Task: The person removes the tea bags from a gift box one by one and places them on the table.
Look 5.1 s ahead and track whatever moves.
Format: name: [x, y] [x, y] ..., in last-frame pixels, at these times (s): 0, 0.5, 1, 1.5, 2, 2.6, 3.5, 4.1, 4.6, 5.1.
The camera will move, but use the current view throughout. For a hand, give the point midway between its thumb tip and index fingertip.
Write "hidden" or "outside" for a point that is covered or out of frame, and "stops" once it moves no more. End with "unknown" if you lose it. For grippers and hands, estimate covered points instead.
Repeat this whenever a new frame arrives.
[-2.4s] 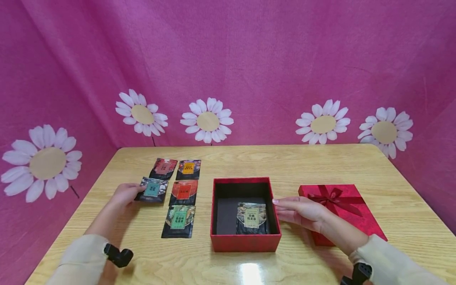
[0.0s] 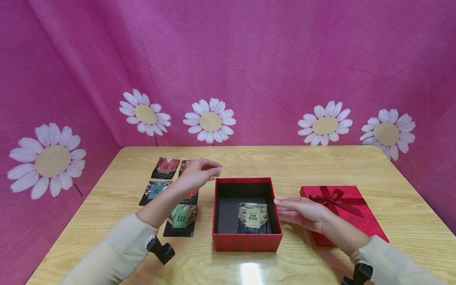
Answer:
tea bag with pale yellow label: [253, 218] [253, 218] [253, 218] [255, 218] [261, 213] [262, 206] [252, 201] [232, 188] [218, 180] [193, 183]
left hand: [224, 167] [248, 184] [248, 195] [248, 198] [259, 201] [261, 204] [248, 193] [226, 176] [212, 171] [190, 177]

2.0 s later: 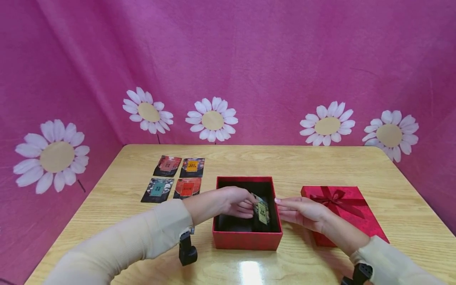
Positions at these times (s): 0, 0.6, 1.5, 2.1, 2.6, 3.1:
tea bag with pale yellow label: [261, 212] [262, 205] [253, 199] [233, 187] [219, 178] [195, 181]
left hand: [260, 200] [261, 203] [249, 192] [227, 175] [213, 170] [191, 175]

